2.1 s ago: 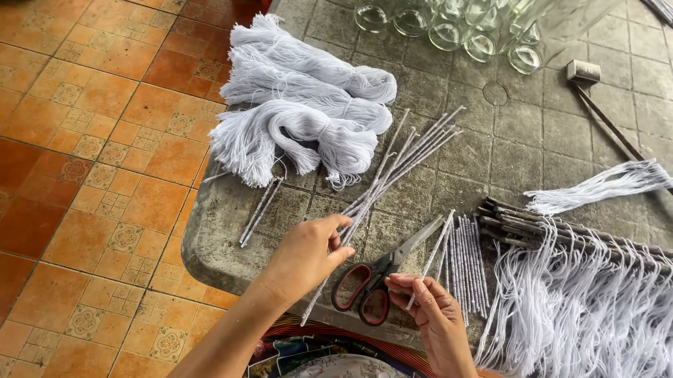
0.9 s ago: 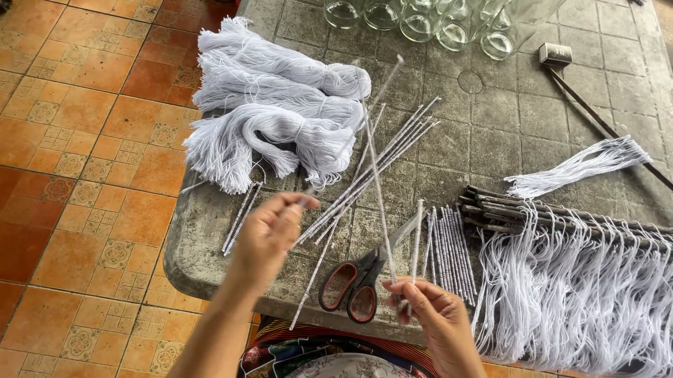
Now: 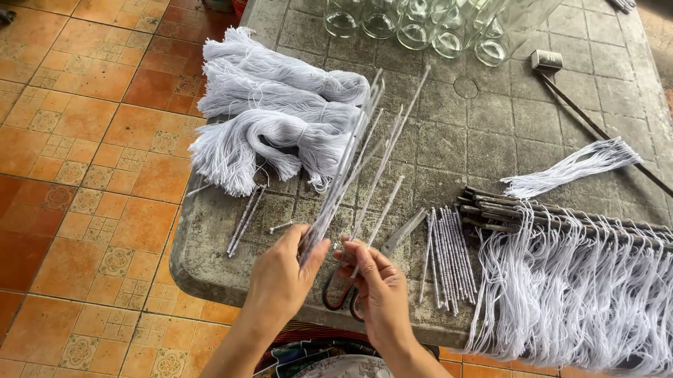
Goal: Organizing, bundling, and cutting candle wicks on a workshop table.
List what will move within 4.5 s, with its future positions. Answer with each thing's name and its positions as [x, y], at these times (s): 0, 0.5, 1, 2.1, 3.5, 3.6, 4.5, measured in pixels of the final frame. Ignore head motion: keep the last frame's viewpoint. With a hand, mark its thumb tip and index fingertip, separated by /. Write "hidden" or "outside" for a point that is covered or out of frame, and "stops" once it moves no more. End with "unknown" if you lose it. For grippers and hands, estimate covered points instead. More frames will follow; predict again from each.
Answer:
short white waxed wick: [379, 225] [364, 225] [375, 168] [457, 178] [415, 239] [414, 239] [403, 289]
stiff white waxed wick: hidden [299, 202] [331, 188] [413, 260] [415, 183] [414, 181] [386, 228]
bunch of long waxed wicks: [342, 173] [358, 183] stops
long white waxed wick: [391, 149] [392, 185] [347, 208] [321, 233] [321, 233] [321, 233] hidden
left hand: [324, 240]/[313, 232] [286, 240]/[302, 238] [319, 256]/[332, 249] [396, 316]/[398, 310] [416, 304]/[418, 234] [414, 303]/[416, 235] [378, 235]/[378, 219]
right hand: [359, 254]/[347, 246] [354, 252]/[339, 250] [373, 186]/[363, 188] [437, 216]/[430, 201] [412, 273]/[396, 263] [410, 275]/[393, 263] [409, 328]/[391, 319]

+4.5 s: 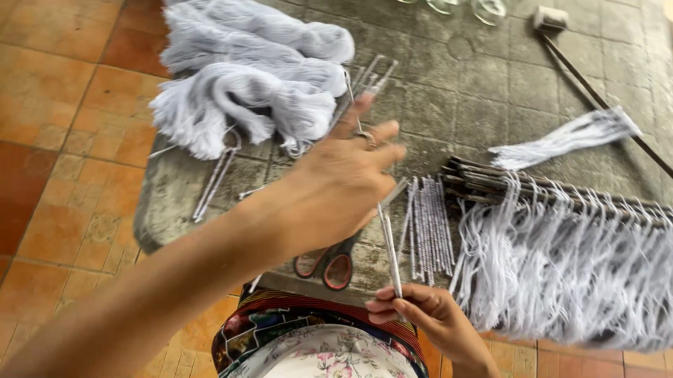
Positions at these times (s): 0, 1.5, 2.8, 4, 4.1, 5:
scissors with black and red handles: [343, 244] [343, 244] [345, 245] [366, 255] [367, 248] [361, 211]
short white waxed wick: [394, 265] [400, 254] [443, 196] [447, 229] [448, 221] [427, 235]
stiff white waxed wick: [377, 202] [389, 211] [412, 160] [392, 195] [363, 173] [363, 173]
short white waxed wick: hidden hidden hidden hidden [445, 221] [426, 234]
left hand: [368, 207]/[369, 191] [377, 193]/[372, 199] [338, 281]/[351, 271] [370, 283]/[354, 292] [369, 280]/[356, 285] [427, 251]/[433, 242]
right hand: [398, 304]/[381, 295] [403, 292]/[386, 280] [457, 238]/[452, 213] [483, 259]/[471, 239] [478, 261]/[467, 242] [423, 273]/[402, 262]

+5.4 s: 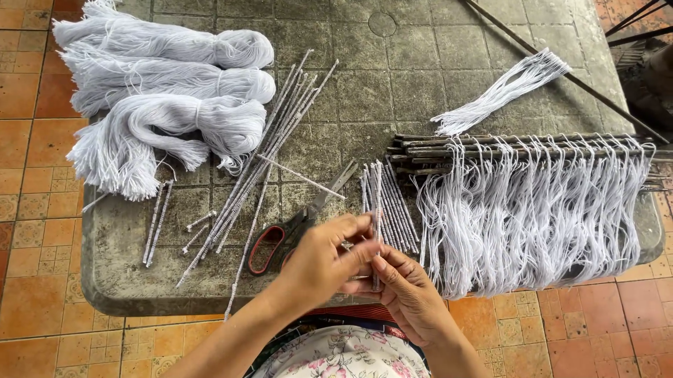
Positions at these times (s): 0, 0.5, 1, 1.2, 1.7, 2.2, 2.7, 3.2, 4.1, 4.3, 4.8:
short white waxed wick: [377, 223] [380, 232] [378, 234] [376, 226] [387, 229] [410, 225] [436, 223] [434, 218] stops
short white waxed wick: [374, 223] [379, 232] [376, 234] [374, 226] [358, 235] [358, 231] [353, 221] [351, 198] stops
left hand: [380, 258]/[379, 218] [377, 297]/[374, 219] [373, 300]/[373, 219] [385, 299]/[369, 205] [360, 240]/[367, 225] [360, 242]/[368, 230] [350, 227]/[353, 206] [354, 236]/[368, 226] [364, 233]/[380, 223] [367, 232]/[387, 218] [371, 234]/[390, 219]
right hand: [380, 263]/[360, 249] [379, 272]/[361, 257] [377, 276]/[360, 261] [373, 276]/[355, 257] [394, 262]/[376, 257] [408, 259]/[392, 255] [439, 253]/[425, 261] stops

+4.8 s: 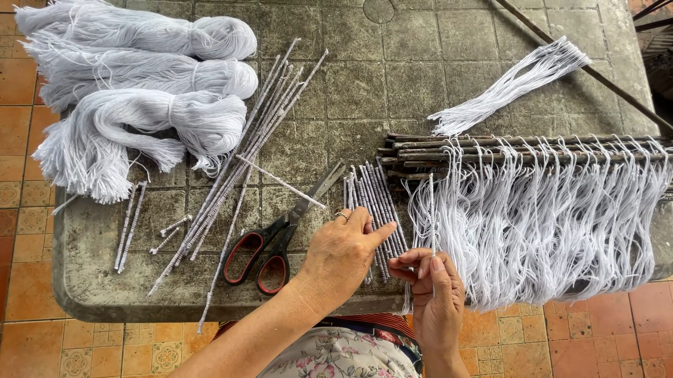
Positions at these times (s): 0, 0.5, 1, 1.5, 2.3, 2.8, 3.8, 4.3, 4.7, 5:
short white waxed wick: [432, 226] [407, 223] [404, 223] [404, 223] [414, 223] [413, 222] [415, 222] [421, 229] [424, 236] [423, 241]
stiff white waxed wick: [282, 182] [282, 182] [282, 182] [282, 182] [282, 182] [282, 182] [282, 182] [287, 186] [295, 211] [294, 217]
short white waxed wick: [346, 200] [346, 200] [346, 200] [346, 200] [347, 225] stops
left hand: [366, 239]/[388, 225] [341, 247]/[338, 206] [342, 255]/[341, 218] [344, 257]/[346, 219] [337, 258]/[353, 237] [350, 253]/[371, 230] [366, 243]/[385, 220] [317, 208]/[333, 191] [312, 218]/[329, 206] [312, 239]/[325, 213]
right hand: [436, 260]/[427, 276] [421, 260]/[407, 274] [420, 259]/[406, 276] [419, 257]/[405, 275] [426, 255]/[408, 265] [425, 254]/[409, 267] [428, 256]/[418, 273] [426, 262]/[406, 272] [425, 269]/[405, 275] [419, 272]/[399, 268]

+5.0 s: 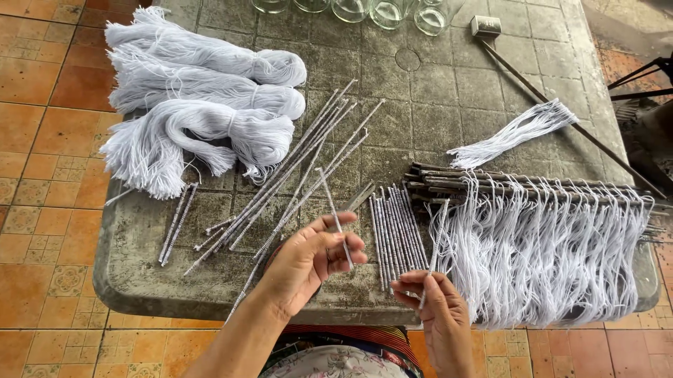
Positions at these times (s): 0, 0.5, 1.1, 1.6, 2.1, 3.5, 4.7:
short white waxed wick: [434, 254] [380, 254] [378, 262] [375, 262] [375, 254] [369, 286] [386, 241]
stiff white waxed wick: [335, 217] [365, 230] [370, 237] [365, 250] [373, 252] [365, 276] [347, 236]
left hand: [345, 240]/[354, 221] [372, 270]/[375, 255] [369, 237]/[376, 230] [365, 227]/[371, 213] [373, 231]/[374, 208] [331, 243]/[347, 249] [284, 223]/[290, 217]
right hand: [430, 281]/[412, 278] [373, 294]/[365, 279] [374, 292]/[361, 283] [373, 292]/[357, 282] [375, 283]/[357, 266] [373, 325]/[353, 314] [405, 256]/[406, 235]

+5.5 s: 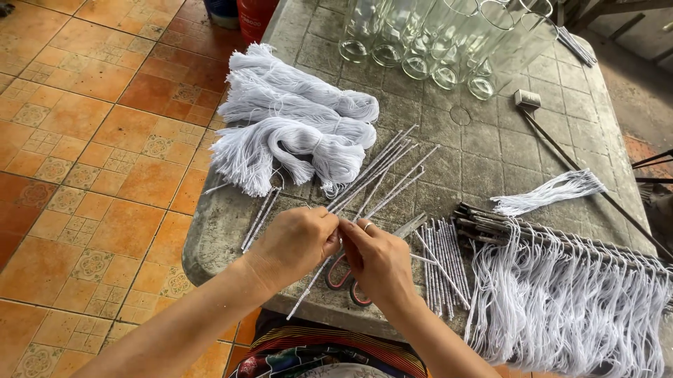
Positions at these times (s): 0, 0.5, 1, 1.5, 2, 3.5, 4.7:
scissors with black and red handles: [368, 260] [372, 262] [323, 265] [348, 272] [347, 272] [370, 240] [370, 240]
short white waxed wick: [442, 269] [442, 269] [442, 269] [442, 269] [442, 269] [440, 247] [419, 246]
stiff white waxed wick: [415, 256] [388, 198] [405, 204] [389, 233] [401, 238] [395, 249] [408, 249]
left hand: [336, 235]/[326, 237] [358, 275]/[362, 226] [346, 319]/[355, 298] [346, 312]/[362, 303] [336, 310]/[360, 294] [398, 255]/[405, 239] [415, 263]/[401, 256]
right hand: [346, 236]/[336, 224] [382, 201]/[372, 192] [399, 209]/[403, 203] [369, 230]/[370, 222] [365, 235]/[362, 225] [437, 257]/[441, 261] [404, 275]/[398, 243]

